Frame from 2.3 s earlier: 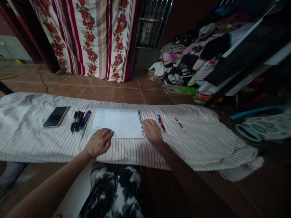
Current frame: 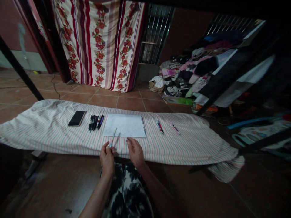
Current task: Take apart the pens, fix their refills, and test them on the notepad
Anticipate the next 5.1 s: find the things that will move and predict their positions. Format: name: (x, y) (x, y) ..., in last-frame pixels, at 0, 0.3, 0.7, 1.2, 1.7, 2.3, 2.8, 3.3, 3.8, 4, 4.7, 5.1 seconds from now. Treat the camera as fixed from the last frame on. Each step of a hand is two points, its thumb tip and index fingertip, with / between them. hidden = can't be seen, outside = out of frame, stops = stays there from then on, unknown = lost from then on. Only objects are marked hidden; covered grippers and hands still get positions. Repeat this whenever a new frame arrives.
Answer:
light blue and green pen: (113, 138) (126, 154) (128, 178) (106, 176) (103, 185) (116, 200) (113, 201) (116, 202) (122, 200) (124, 200) (127, 206) (123, 202)
left hand: (108, 146)/(110, 143) (123, 163)/(123, 159) (132, 189)/(130, 176) (118, 185)/(115, 179) (117, 194)/(113, 183) (96, 204)/(113, 200) outside/(114, 199) (112, 215)/(121, 196) (119, 215)/(125, 194) (120, 214)/(125, 194) outside/(130, 202) (123, 210)/(127, 196)
right hand: (130, 143)/(127, 139) (129, 151)/(126, 149) (128, 169)/(125, 169) (133, 181)/(126, 177) (128, 185)/(126, 179) (137, 193)/(134, 186) (134, 195)/(131, 189) (128, 199)/(125, 193) (129, 198)/(128, 199) (132, 198)/(130, 200) (133, 203)/(125, 192) (130, 195)/(128, 196)

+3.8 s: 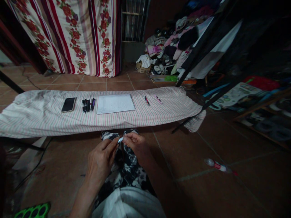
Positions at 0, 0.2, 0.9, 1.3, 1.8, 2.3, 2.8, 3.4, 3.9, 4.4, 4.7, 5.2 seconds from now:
light blue and green pen: (119, 141) (120, 141) (122, 143) (120, 142) (119, 139) (120, 138) (121, 138) (120, 135) (120, 121) (119, 107) stops
left hand: (118, 147)/(120, 138) (119, 147)/(121, 139) (121, 148)/(124, 141) (120, 145)/(123, 140) (119, 142)/(122, 138) (118, 141)/(121, 138) (119, 140)/(123, 138) (118, 139)/(119, 134) (119, 122)/(122, 121) (118, 107)/(120, 108) (119, 108)/(119, 108) (119, 109)/(118, 111)
right hand: (123, 138)/(123, 140) (125, 137)/(124, 140) (126, 140)/(120, 136) (124, 137)/(123, 139) (123, 134)/(121, 134) (124, 133)/(120, 133) (125, 133)/(121, 133) (123, 130)/(124, 132) (123, 116)/(123, 118) (122, 104)/(121, 105) stops

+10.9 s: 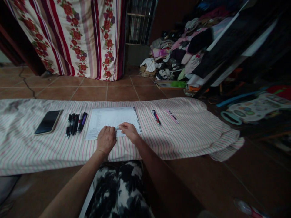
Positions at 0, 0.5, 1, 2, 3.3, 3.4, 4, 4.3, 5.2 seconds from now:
left hand: (113, 132)/(114, 133) (114, 132)/(115, 131) (114, 132)/(115, 133) (115, 131)/(115, 131) (114, 129)/(116, 129) (115, 129)/(117, 129) (114, 126)/(115, 127) (113, 126)/(115, 124) (114, 127)/(116, 124)
right hand: (119, 127)/(118, 128) (118, 125)/(119, 129) (119, 126)/(119, 128) (118, 125)/(119, 128) (119, 123)/(120, 128) (120, 123)/(120, 127) (119, 120)/(118, 121) (119, 120)/(117, 121) (123, 117)/(120, 118)

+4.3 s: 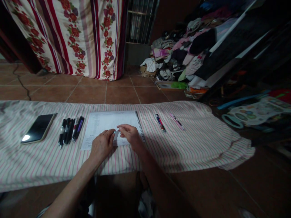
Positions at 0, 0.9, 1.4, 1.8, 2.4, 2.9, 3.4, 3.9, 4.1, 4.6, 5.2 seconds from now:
small pen tip cap: hidden (121, 127) (131, 126) (136, 125) (139, 125) hidden hidden hidden hidden hidden hidden
right hand: (119, 128)/(117, 128) (123, 125)/(120, 124) (132, 124)/(130, 122) (138, 124)/(136, 123) (141, 124)/(139, 123) (144, 123)/(143, 120) (125, 126)/(123, 127) (116, 132)/(116, 130) (115, 132)/(115, 132) (117, 130)/(117, 131) (120, 127)/(119, 129)

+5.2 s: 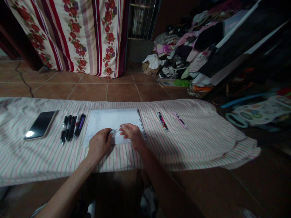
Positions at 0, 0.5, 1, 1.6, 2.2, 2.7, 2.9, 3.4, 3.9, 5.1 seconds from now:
right hand: (122, 125)/(120, 127) (126, 125)/(125, 125) (122, 124)/(120, 125) (125, 123)/(122, 123) (128, 124)/(124, 122) (129, 125)/(125, 123) (129, 125)/(125, 124) (129, 125)/(126, 124) (118, 130)/(117, 127) (126, 127)/(124, 127)

